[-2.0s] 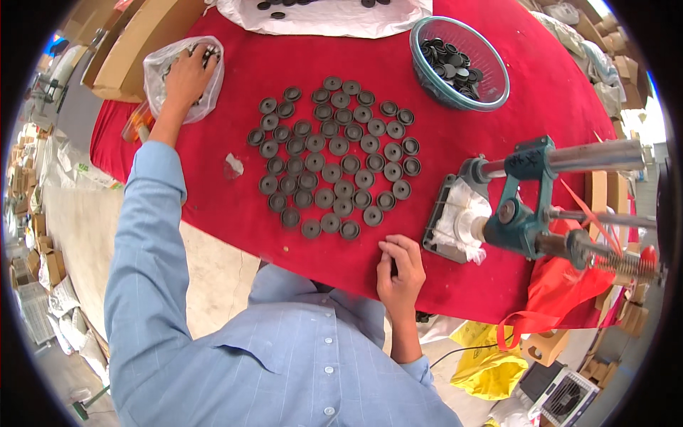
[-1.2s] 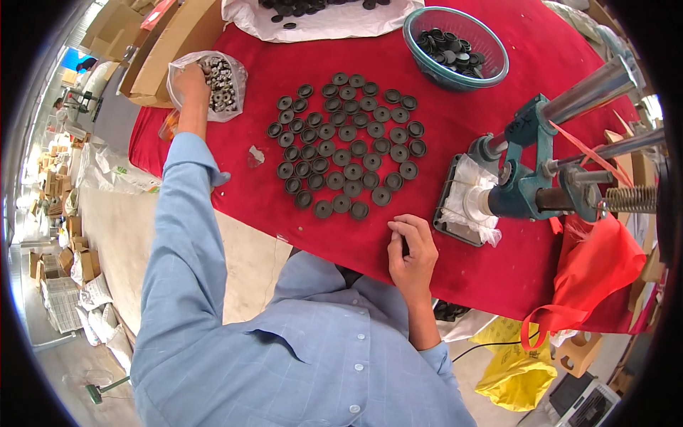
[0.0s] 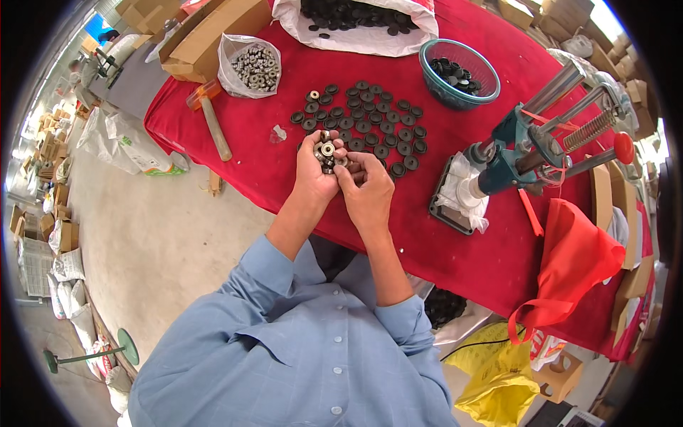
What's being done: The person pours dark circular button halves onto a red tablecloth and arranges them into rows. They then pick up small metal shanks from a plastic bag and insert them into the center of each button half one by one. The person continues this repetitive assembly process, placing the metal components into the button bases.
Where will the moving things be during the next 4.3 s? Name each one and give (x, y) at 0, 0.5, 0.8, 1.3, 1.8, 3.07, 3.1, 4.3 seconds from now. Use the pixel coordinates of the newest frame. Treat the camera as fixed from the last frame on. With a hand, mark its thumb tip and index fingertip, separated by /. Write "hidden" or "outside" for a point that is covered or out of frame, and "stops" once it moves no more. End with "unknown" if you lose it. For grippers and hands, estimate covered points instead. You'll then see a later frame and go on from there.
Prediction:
handful of metal bearings: (327, 153) (324, 200) (320, 210) (320, 213) (306, 200) (300, 202) (300, 202) (283, 175)
small metal bearing: (341, 162) (371, 197) (397, 185) (396, 192) (377, 177) (388, 183) stops
left hand: (317, 130)/(329, 133) (319, 173)/(332, 176) (318, 183)/(328, 195) (321, 188)/(330, 202) (307, 175)/(318, 193) (297, 175)/(307, 190) (297, 175)/(307, 190) (278, 156)/(288, 161)
right hand: (339, 167)/(348, 155) (370, 200)/(373, 191) (397, 187)/(398, 176) (397, 204)/(393, 185) (367, 190)/(368, 170) (351, 210)/(343, 192) (352, 211)/(343, 192) (337, 115)/(331, 100)

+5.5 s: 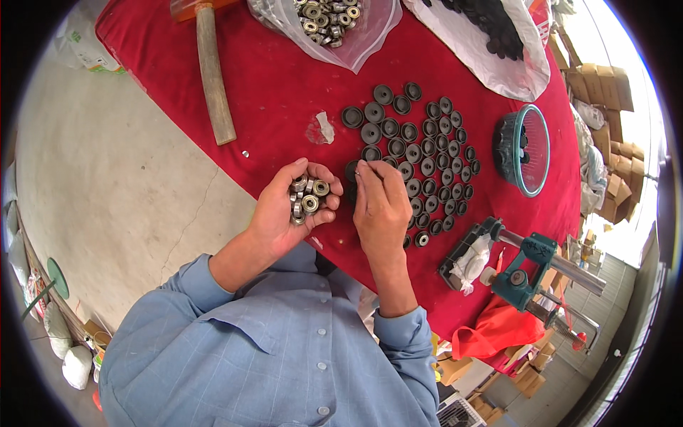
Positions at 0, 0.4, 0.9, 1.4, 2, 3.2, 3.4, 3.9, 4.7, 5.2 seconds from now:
handful of metal bearings: (307, 197) (307, 199) (307, 212) (314, 236) (316, 236) (319, 236) (319, 234) (314, 242) (321, 241) (323, 242)
small metal bearing: hidden hidden (334, 207) (408, 236) (395, 230) (392, 232) (395, 237) stops
small metal bearing: hidden hidden hidden hidden hidden hidden hidden (336, 236) (409, 228) (404, 224)
left hand: (299, 159)/(323, 176) (298, 159)/(322, 177) (300, 174)/(333, 176) (316, 203)/(342, 208) (316, 204)/(342, 213) (317, 204)/(342, 214) (318, 202)/(346, 206) (317, 209)/(346, 213) (322, 209)/(347, 218) (324, 210)/(349, 218)
right hand: (362, 178)/(362, 163) (356, 196)/(355, 173) (338, 222)/(338, 194) (387, 239)/(407, 226) (383, 241)/(391, 225) (384, 252)/(388, 231) (375, 253)/(384, 233) (337, 246)/(343, 230) (408, 232)/(414, 224) (401, 235)/(405, 225)

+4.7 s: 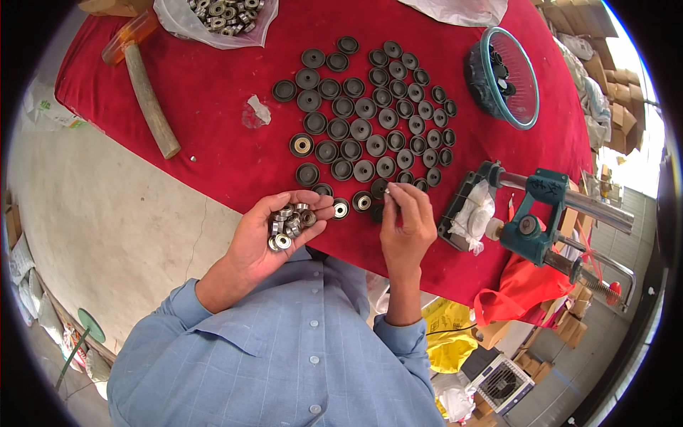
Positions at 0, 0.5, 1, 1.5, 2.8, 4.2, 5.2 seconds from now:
right hand: (389, 197)/(392, 186) (383, 202)/(382, 190) (383, 197)/(385, 188) (383, 212)/(382, 190) (364, 182)/(370, 168) (385, 183)/(396, 164) (345, 215)/(346, 188)

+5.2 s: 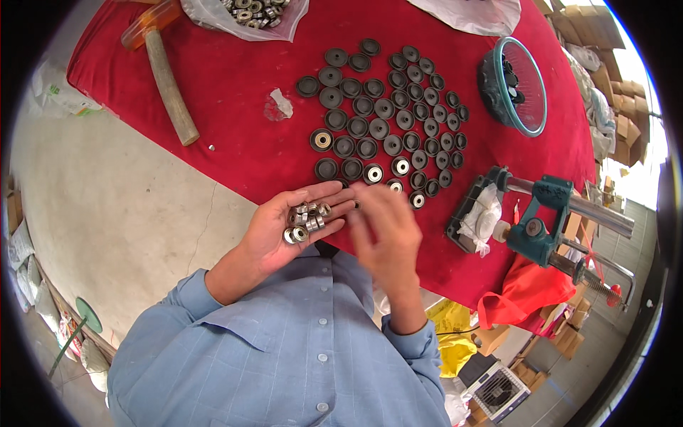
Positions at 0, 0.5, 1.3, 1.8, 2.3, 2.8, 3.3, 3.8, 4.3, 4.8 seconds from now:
right hand: (361, 211)/(363, 184) (416, 178)/(420, 165) (420, 187)/(420, 159) (316, 231)/(317, 206) (445, 189)/(457, 176) (445, 183)/(450, 175) (439, 197)/(442, 176) (441, 202)/(446, 178) (330, 223)/(329, 200) (393, 157)/(398, 142)

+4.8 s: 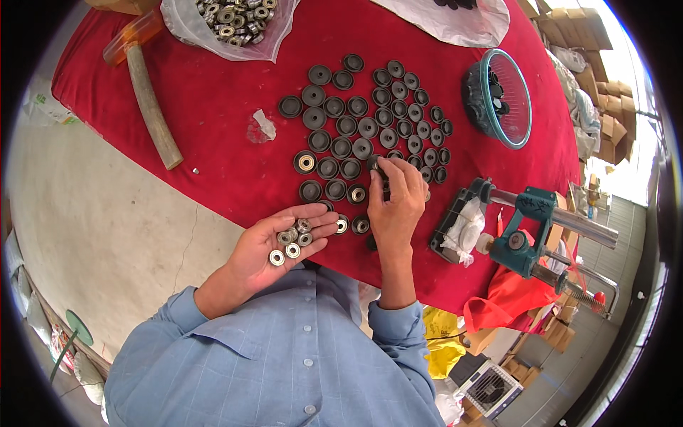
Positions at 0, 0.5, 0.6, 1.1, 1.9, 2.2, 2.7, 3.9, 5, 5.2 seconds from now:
small metal bearing: (377, 165) (376, 163) (377, 162) (375, 164) (364, 157) stops
small metal bearing: hidden hidden hidden hidden (306, 227) (376, 149) (365, 146) stops
small metal bearing: hidden hidden hidden hidden hidden hidden hidden (307, 222) (368, 127) (365, 129)
right hand: (376, 174)/(381, 160) (376, 172)/(381, 160) (376, 172)/(380, 160) (378, 191)/(377, 164) (317, 224)/(313, 212) (377, 158)/(380, 147) (366, 160)/(368, 145) (318, 224)/(317, 206) (376, 158)/(370, 131) (366, 168)/(358, 140)

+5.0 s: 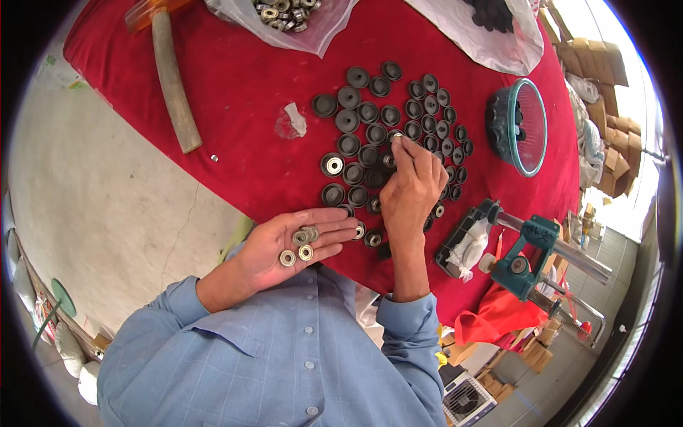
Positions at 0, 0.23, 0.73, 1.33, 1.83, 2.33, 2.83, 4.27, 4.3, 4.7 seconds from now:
handful of metal bearings: (300, 244) (298, 240) (293, 240) (296, 242) (296, 240) (291, 247) (296, 244) (287, 238) stops
small metal bearing: hidden hidden (315, 222) (348, 119) stops
small metal bearing: hidden hidden hidden (303, 250) (302, 247) (299, 250) (304, 249) (421, 165) (425, 159) (414, 147)
left hand: (306, 210)/(345, 214) (299, 204)/(341, 202) (290, 206)/(332, 200) (298, 206)/(342, 209) (295, 201)/(341, 204) (281, 199)/(321, 202) (297, 198)/(342, 203) (284, 200)/(327, 196) stops
right hand: (397, 168)/(396, 140) (389, 177)/(386, 149) (324, 231)/(317, 205) (344, 132)/(350, 118) (361, 152)/(354, 125) (308, 240)/(294, 220) (350, 104)/(356, 93) (399, 180)/(411, 173) (409, 170)/(421, 162) (410, 156)/(416, 147)

